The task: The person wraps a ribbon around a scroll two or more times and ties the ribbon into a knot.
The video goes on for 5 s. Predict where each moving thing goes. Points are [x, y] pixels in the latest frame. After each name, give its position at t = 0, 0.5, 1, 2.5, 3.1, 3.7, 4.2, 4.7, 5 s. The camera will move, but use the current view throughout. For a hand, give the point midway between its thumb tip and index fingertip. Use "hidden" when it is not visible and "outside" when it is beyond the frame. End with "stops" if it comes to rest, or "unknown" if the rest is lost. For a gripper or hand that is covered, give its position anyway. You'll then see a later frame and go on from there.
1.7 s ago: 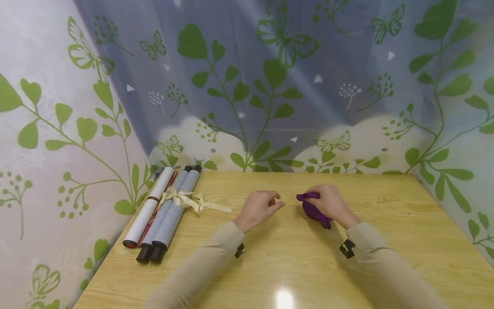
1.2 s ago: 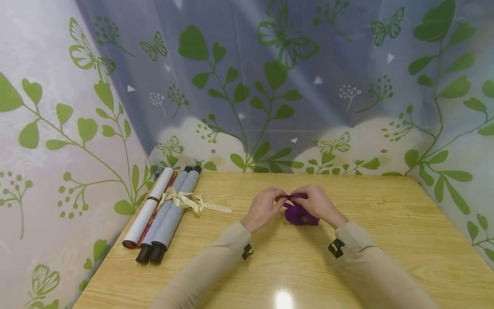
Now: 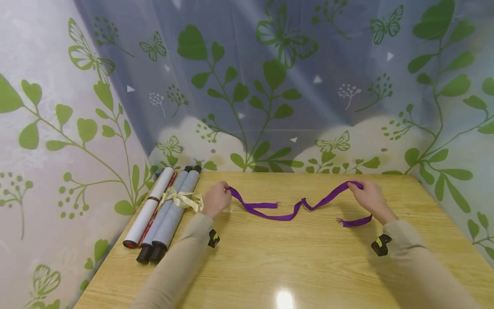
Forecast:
left hand: [232, 188] [252, 199] [249, 209] [229, 209] [232, 207] [230, 200] [215, 198] [201, 195] [191, 194]
right hand: [342, 182] [329, 193] [323, 208] [339, 213] [337, 209] [334, 197] [335, 196] [337, 191] [340, 189]

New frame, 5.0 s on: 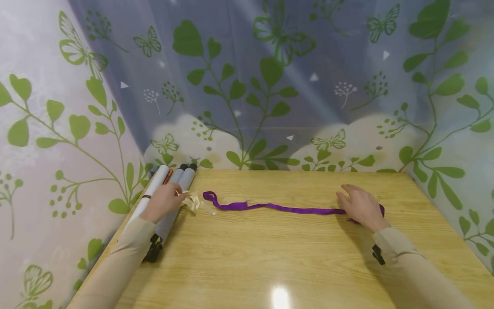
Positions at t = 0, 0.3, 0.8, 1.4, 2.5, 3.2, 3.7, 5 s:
white scroll with red trim: [144, 201] [144, 201] [149, 198] [146, 205] [146, 202] [148, 191] [163, 187] [225, 190]
left hand: [187, 193] [174, 193] [159, 198] [150, 207] [151, 203] [157, 191] [171, 187] [229, 195]
right hand: [335, 187] [338, 186] [340, 186] [339, 188] [335, 190] [334, 190] [331, 190] [312, 193]

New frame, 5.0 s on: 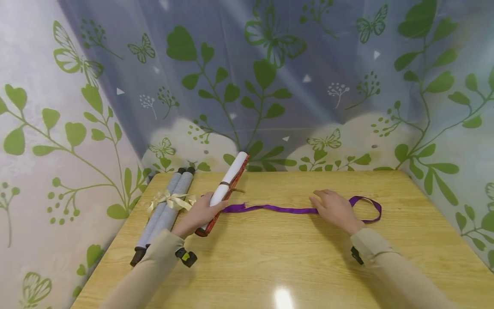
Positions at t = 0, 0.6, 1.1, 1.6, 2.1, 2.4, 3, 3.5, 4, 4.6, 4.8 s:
white scroll with red trim: [222, 192] [247, 197] [265, 199] [277, 202] [281, 206] [281, 206] [282, 207] [281, 208] [282, 209] stops
left hand: [226, 197] [250, 201] [265, 202] [277, 204] [279, 209] [281, 209] [282, 210] [281, 209] [283, 211] stops
right hand: [309, 193] [292, 201] [275, 202] [279, 202] [284, 208] [284, 209] [284, 209] [284, 209] [285, 210] [290, 208] [290, 208]

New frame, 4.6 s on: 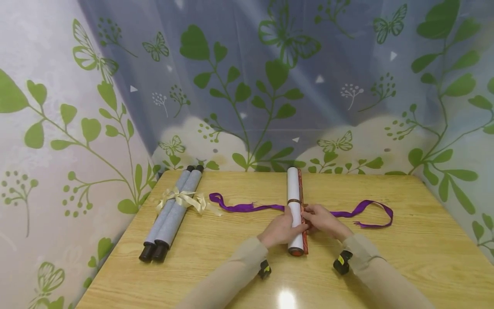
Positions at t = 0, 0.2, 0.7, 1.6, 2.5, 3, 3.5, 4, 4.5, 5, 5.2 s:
purple ribbon: [279, 208] [279, 208] [279, 208] [304, 211] [303, 209] [303, 204] [301, 200] [294, 201] [292, 196] stops
left hand: [295, 212] [295, 211] [297, 214] [280, 207] [258, 204] [270, 188] [280, 180] [285, 178] [283, 176] stops
right hand: [299, 209] [298, 209] [299, 211] [306, 206] [320, 206] [310, 186] [301, 174] [282, 181] [284, 179] [289, 178] [289, 177]

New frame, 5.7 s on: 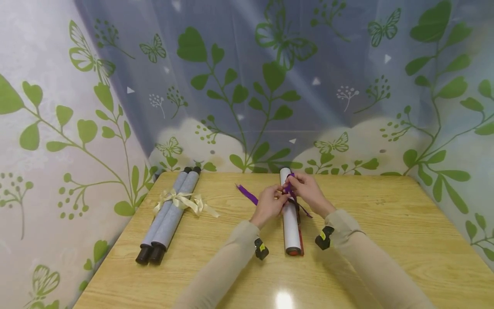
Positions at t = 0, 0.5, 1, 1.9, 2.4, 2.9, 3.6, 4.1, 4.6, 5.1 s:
left hand: [286, 191] [286, 192] [280, 188] [263, 174] [251, 180] [244, 186] [253, 190] [271, 194] [268, 198] [267, 184]
right hand: [286, 179] [287, 178] [294, 176] [332, 165] [346, 168] [360, 177] [345, 182] [308, 202] [317, 201] [331, 180]

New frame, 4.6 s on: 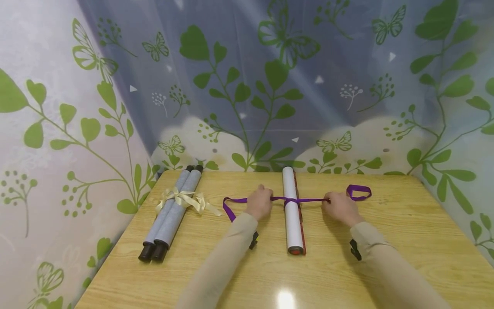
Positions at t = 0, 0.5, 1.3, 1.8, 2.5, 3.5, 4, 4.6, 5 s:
left hand: [270, 197] [269, 183] [279, 176] [282, 176] [282, 177] [276, 182] [268, 199] [265, 189] [262, 170]
right hand: [319, 200] [333, 179] [342, 156] [308, 147] [289, 167] [284, 173] [285, 171] stops

